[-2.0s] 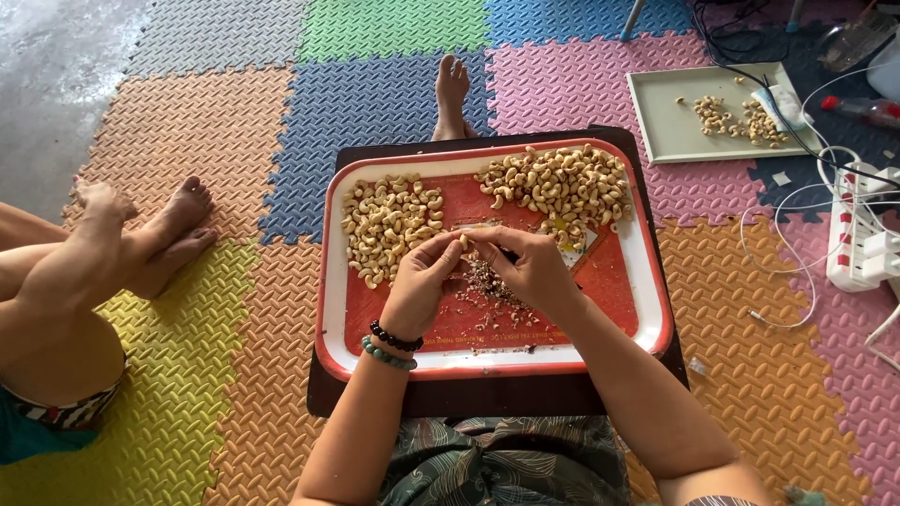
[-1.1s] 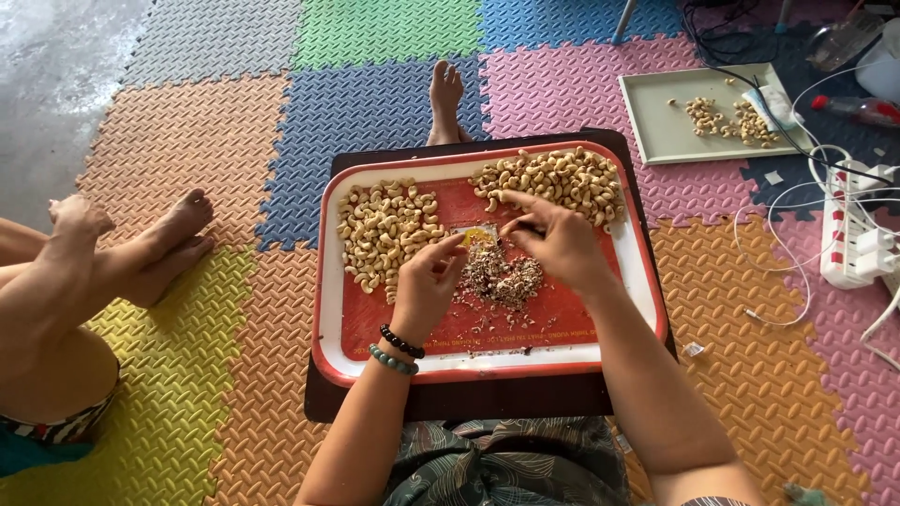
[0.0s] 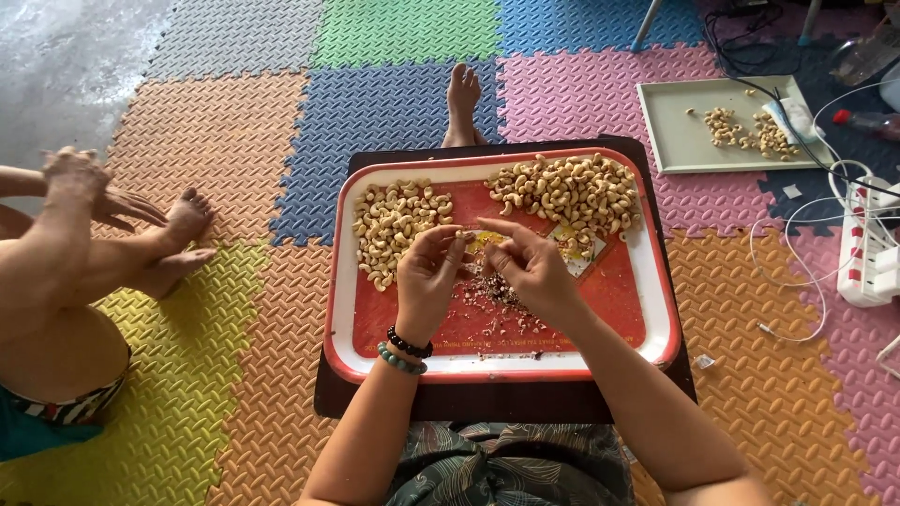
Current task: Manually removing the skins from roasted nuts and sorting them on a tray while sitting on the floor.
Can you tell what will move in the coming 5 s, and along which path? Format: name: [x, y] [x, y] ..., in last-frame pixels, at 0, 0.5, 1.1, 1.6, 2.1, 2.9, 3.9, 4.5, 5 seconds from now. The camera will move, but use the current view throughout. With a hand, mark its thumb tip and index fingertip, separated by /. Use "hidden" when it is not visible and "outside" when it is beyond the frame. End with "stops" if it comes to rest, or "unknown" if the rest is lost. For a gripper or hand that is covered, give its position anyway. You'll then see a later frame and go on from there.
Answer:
thin black peeling knife: [523, 253] [512, 263] [513, 261] [513, 259] [513, 259] [515, 264] [515, 261] [515, 262] [585, 286]
left hand: [458, 241]/[459, 229] [459, 242]/[461, 231] [458, 243]/[464, 236] [460, 242]/[461, 235] [469, 247]/[457, 222] [473, 252]/[461, 224] [467, 251]/[464, 232] [477, 259]/[464, 229] [478, 260]/[466, 237]
right hand: [489, 248]/[478, 224] [482, 251]/[473, 235] [483, 252]/[469, 243] [484, 248]/[471, 234] [485, 249]/[474, 230] [486, 250]/[473, 236] [482, 254]/[471, 232] [484, 258]/[473, 236] [485, 251]/[474, 239]

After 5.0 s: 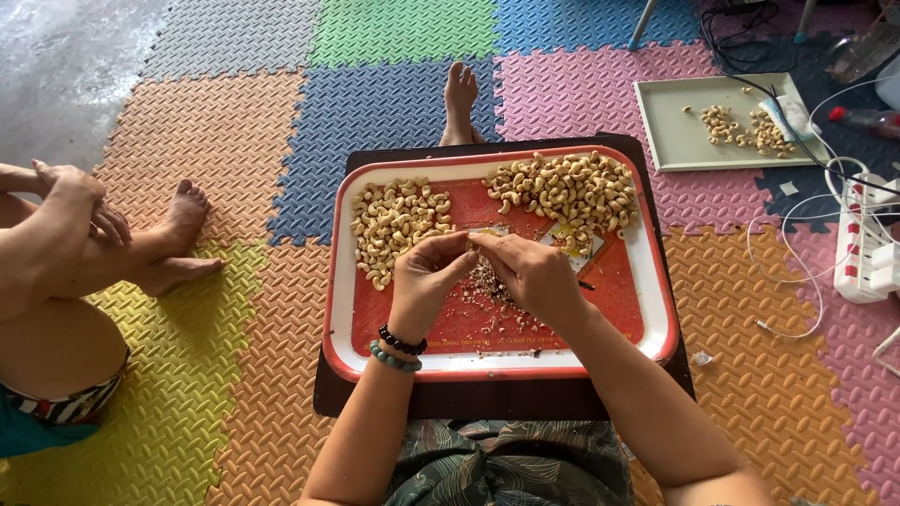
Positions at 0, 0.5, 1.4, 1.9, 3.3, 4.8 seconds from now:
thin black peeling knife: [582, 284] [512, 258] [581, 212] [573, 212] [526, 239] [525, 243]
left hand: [476, 258]/[464, 235] [468, 252]/[461, 231] [441, 249]/[459, 219] [430, 250]/[442, 228] [476, 248]/[477, 241] [477, 252]/[477, 242]
right hand: [482, 248]/[472, 237] [481, 253]/[469, 231] [566, 218]/[569, 174] [555, 219]/[557, 174] [484, 251]/[498, 195] [481, 249]/[501, 188]

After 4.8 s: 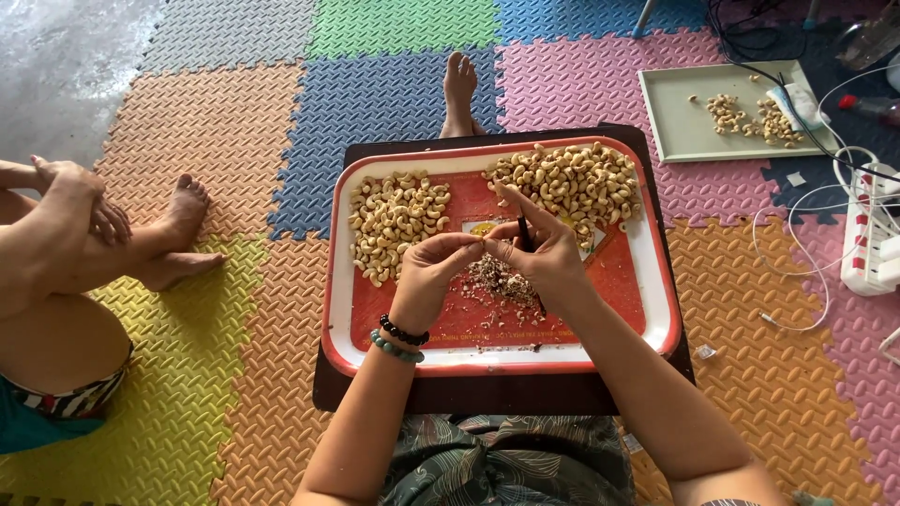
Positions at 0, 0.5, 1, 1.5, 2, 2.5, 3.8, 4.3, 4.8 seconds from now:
thin black peeling knife: [526, 239] [527, 238] [530, 237] [530, 248] [538, 228] [627, 238] [513, 254] stops
left hand: [478, 248]/[478, 238] [477, 243]/[477, 233] [481, 246]/[478, 239] [486, 250]/[481, 243] [479, 244]/[479, 237] [488, 251]/[504, 232] [462, 236]/[461, 218] [464, 239]/[461, 223] [474, 237]/[469, 221]
right hand: [481, 245]/[502, 183] [486, 246]/[509, 179] [485, 244]/[508, 186] [487, 243]/[501, 200] [512, 226]/[524, 174] [573, 220]/[579, 177] [480, 242]/[473, 217] [473, 241]/[466, 222] [481, 244]/[475, 224]

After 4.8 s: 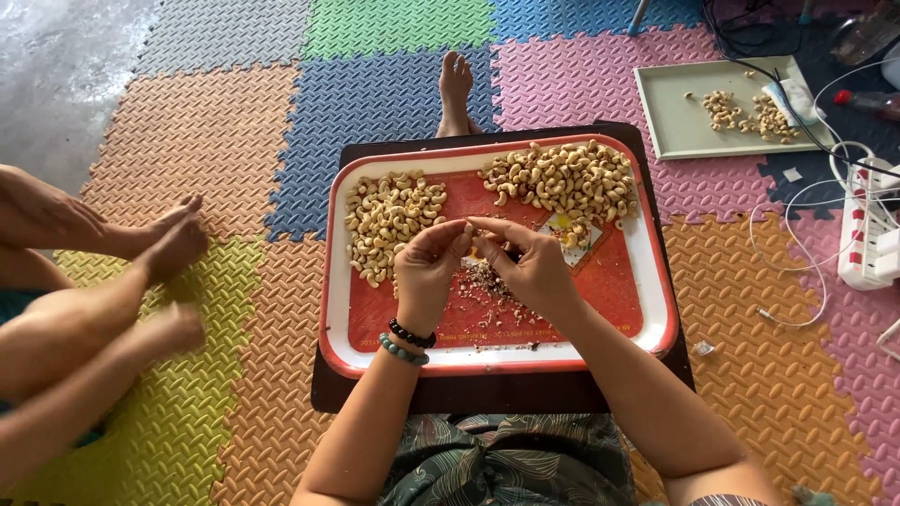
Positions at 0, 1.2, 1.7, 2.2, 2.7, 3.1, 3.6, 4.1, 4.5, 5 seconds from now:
thin black peeling knife: [512, 252] [508, 253] [512, 249] [511, 251] [595, 248] [645, 246] [540, 235] [522, 251] [520, 253] [590, 273]
pale cashew nut: hidden hidden hidden hidden hidden hidden [500, 246] [472, 232] stops
left hand: [470, 235]/[465, 219] [460, 235]/[460, 221] [471, 239]/[459, 218] [471, 239]/[458, 217] [460, 239]/[456, 223] [460, 243]/[465, 229] [497, 255]/[499, 234] [462, 241]/[467, 225] [469, 247]/[470, 230] [469, 246]/[471, 233]
right hand: [477, 242]/[471, 222] [474, 239]/[466, 225] [479, 240]/[471, 221] [479, 238]/[468, 223] [531, 217]/[531, 211] [580, 230]/[582, 194] [507, 253]/[504, 201] [488, 243]/[476, 221] stops

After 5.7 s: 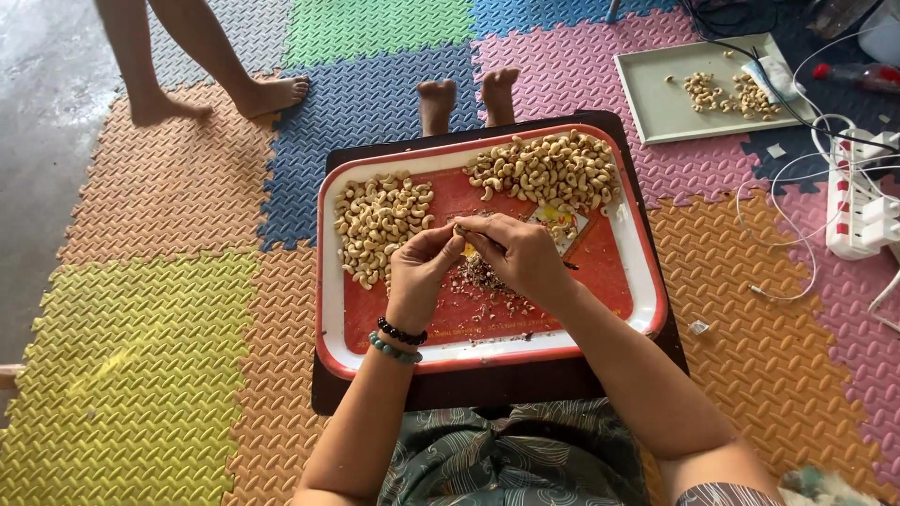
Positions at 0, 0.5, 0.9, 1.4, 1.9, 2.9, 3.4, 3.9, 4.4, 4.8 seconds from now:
thin black peeling knife: [568, 264] [501, 244] stops
left hand: [458, 240]/[455, 228] [464, 239]/[459, 226] [464, 239]/[457, 226] [463, 241]/[458, 227] [450, 236]/[445, 224] [458, 238]/[451, 229] [454, 236]/[448, 227] [443, 234]/[440, 221] [443, 232]/[439, 220] [438, 229]/[437, 211]

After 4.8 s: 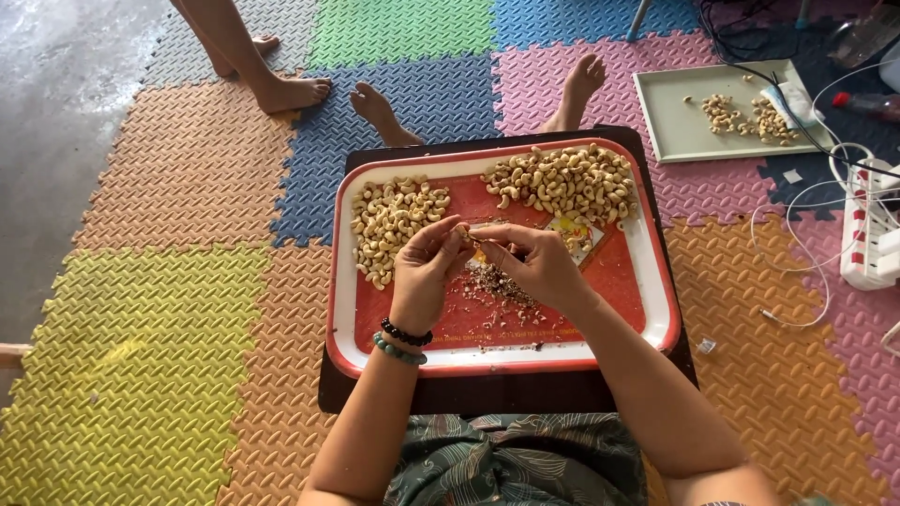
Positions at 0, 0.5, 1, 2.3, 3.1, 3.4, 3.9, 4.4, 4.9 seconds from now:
thin black peeling knife: [515, 250] [513, 253] [513, 251] [514, 252] [513, 251] [582, 267] [515, 252] stops
left hand: [455, 236]/[456, 218] [455, 236]/[459, 221] [455, 235]/[462, 221] [454, 236]/[466, 224] [455, 236]/[462, 223] [457, 237]/[463, 224] [454, 233]/[459, 220] [465, 242]/[461, 232] [470, 245]/[464, 237]

